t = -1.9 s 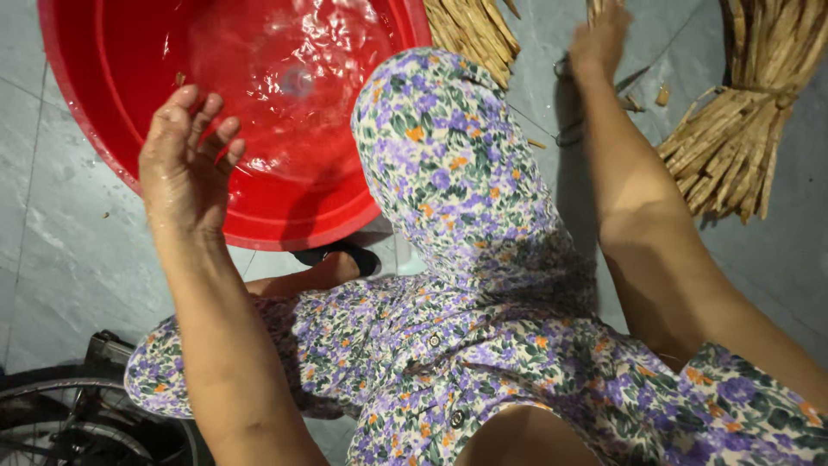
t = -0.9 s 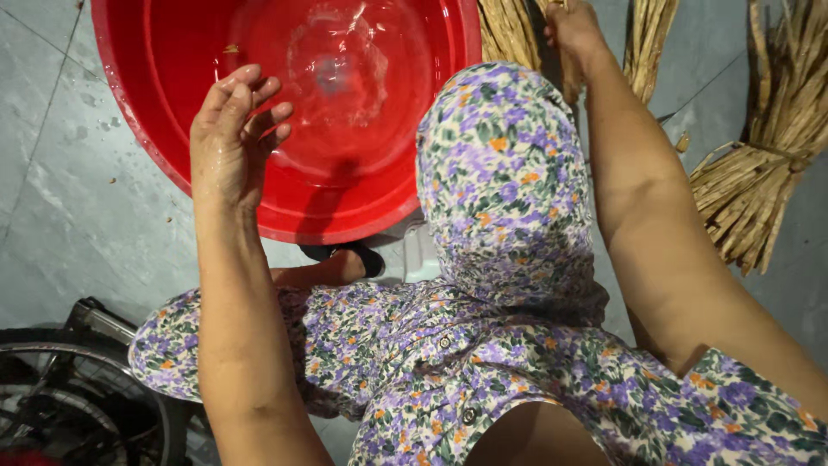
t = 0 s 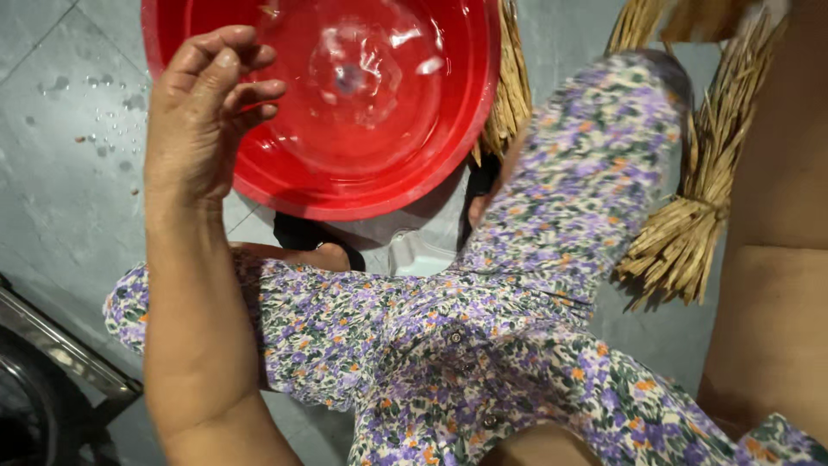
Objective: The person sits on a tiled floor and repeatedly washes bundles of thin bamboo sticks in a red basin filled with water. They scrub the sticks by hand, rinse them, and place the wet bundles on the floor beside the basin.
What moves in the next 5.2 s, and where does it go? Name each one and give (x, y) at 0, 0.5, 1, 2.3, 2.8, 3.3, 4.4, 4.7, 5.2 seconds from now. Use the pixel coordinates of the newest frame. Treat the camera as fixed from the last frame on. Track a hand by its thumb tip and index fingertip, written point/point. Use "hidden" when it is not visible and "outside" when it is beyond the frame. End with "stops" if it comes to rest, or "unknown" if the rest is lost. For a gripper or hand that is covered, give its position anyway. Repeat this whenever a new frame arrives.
bunch of thin tan bamboo sticks: (550, 84) (381, 93) (371, 119) (335, 76) (360, 52) (382, 74) (342, 59) (241, 31) (360, 62)
left hand: (229, 54)/(241, 39) (221, 87)/(233, 88) (248, 105)/(269, 110) (344, 62)/(348, 59) (384, 103)/(372, 98) (340, 113)/(341, 110) (261, 98)/(283, 94) (200, 83)/(227, 83) (373, 127)/(371, 130)

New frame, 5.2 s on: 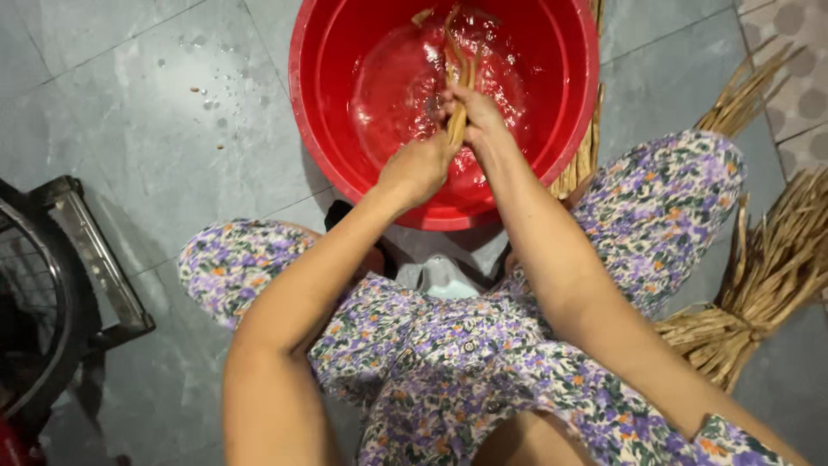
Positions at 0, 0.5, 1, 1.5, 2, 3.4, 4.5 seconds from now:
bunch of thin tan bamboo sticks: (459, 91) (428, 64) (461, 49) (471, 66) (492, 78) (486, 65) (446, 67)
left hand: (454, 150)/(448, 153) (349, 98)/(365, 112) (440, 91)/(461, 93) (463, 95)/(475, 109) (477, 123)/(472, 130) (398, 110)/(410, 125) (417, 128)/(426, 127)
right hand: (456, 74)/(450, 74) (554, 58)/(522, 66) (451, 44)/(433, 59) (470, 23)/(461, 20) (497, 6)/(485, 13) outside/(582, 2) outside/(496, 20)

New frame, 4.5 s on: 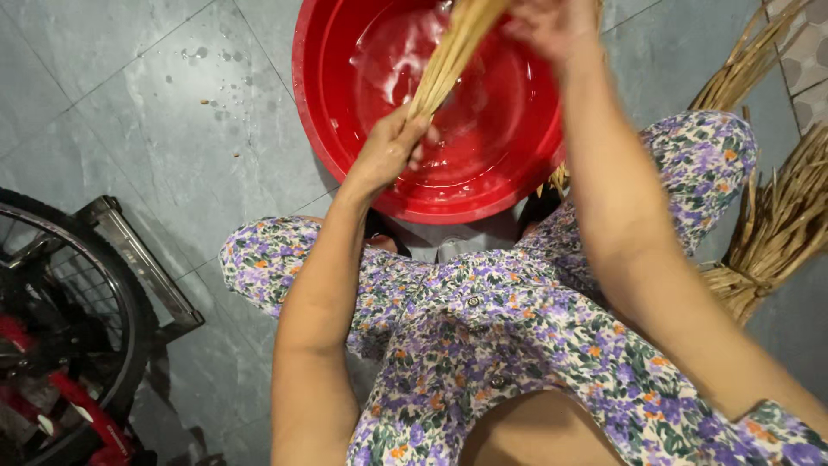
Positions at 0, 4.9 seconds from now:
bunch of thin tan bamboo sticks: (453, 52) (422, 50)
left hand: (429, 118)/(438, 115) (422, 61)/(435, 87)
right hand: outside (477, 33)/(472, 44)

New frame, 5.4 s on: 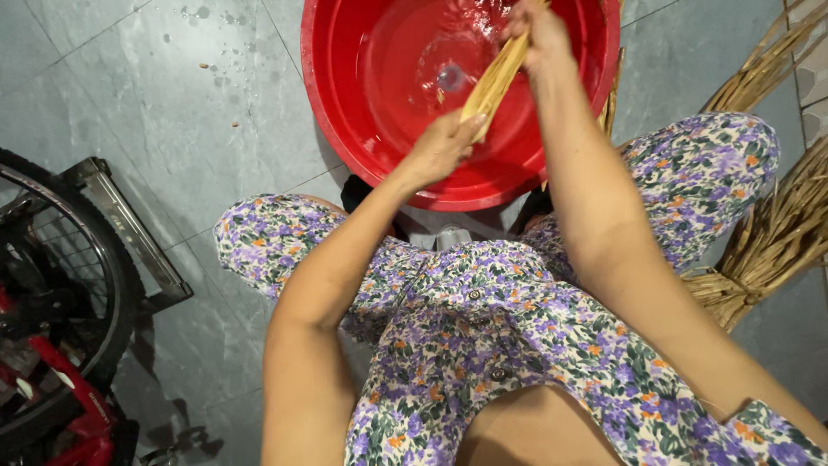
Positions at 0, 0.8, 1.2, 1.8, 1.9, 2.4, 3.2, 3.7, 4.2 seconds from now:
bunch of thin tan bamboo sticks: (501, 75) (416, 74) (462, 71) (446, 69) (462, 84) (408, 80) (579, 158) (663, 196) (676, 186)
left hand: (484, 112)/(487, 129) (424, 104)/(428, 105) (432, 104)/(412, 92) (429, 148)/(414, 142) (414, 144)/(397, 145) (419, 58)/(430, 63) outside (441, 82)/(444, 80) (431, 113)/(434, 112)
right hand: outside (399, 131)/(392, 114) (456, 95)/(457, 99) (455, 135)/(457, 136) (490, 118)/(493, 119) (441, 139)/(452, 145) (735, 157)/(720, 172) (636, 211)/(658, 219) (572, 107)/(619, 96)

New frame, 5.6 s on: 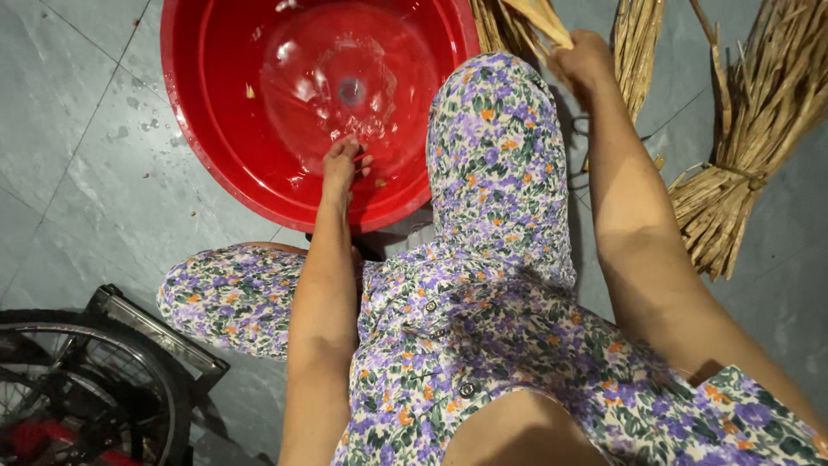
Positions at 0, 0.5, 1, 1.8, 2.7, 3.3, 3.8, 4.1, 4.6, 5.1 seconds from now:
bunch of thin tan bamboo sticks: (541, 18) (695, 31) (529, 42) (367, 54) (334, 71) (346, 72) (320, 76) (319, 35) (357, 48) (282, 39)
left hand: (358, 122)/(361, 116) (284, 77)/(291, 65) (165, 88)/(179, 85) (196, 99)/(205, 81) (307, 66)/(284, 68) (336, 108)/(338, 115) (282, 153)/(285, 144) (318, 110)/(312, 104) (277, 135)/(280, 132) (298, 126)/(293, 116)
right hand: (544, 47)/(550, 37) outside unknown

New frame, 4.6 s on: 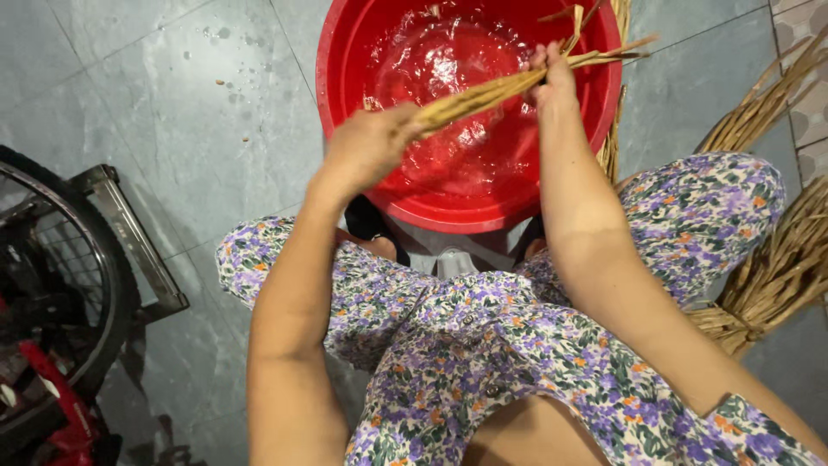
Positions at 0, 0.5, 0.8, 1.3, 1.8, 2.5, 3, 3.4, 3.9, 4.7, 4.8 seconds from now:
bunch of thin tan bamboo sticks: (498, 91) (448, 52) (486, 112) (418, 45) (487, 116) (448, 69) (434, 78) (451, 69) (472, 111) (444, 98) (447, 100)
left hand: (418, 126)/(415, 124) (422, 125)/(419, 115) (441, 158)/(444, 148) (372, 102)/(374, 92) (458, 167)/(455, 160) (449, 146)/(447, 142) (351, 104)/(361, 100) (443, 143)/(445, 140) (375, 140)/(383, 129) (438, 112)/(441, 113) (432, 108)/(444, 115)
right hand: (564, 31)/(548, 38) (433, 63)/(425, 65) (514, 40)/(508, 38) (515, 38)/(470, 54) (507, 61)/(496, 61) (426, 83)/(424, 71) (579, 59)/(562, 78) (445, 79)/(437, 81) (572, 36)/(563, 41) (438, 88)/(430, 83) (444, 87)/(438, 71)

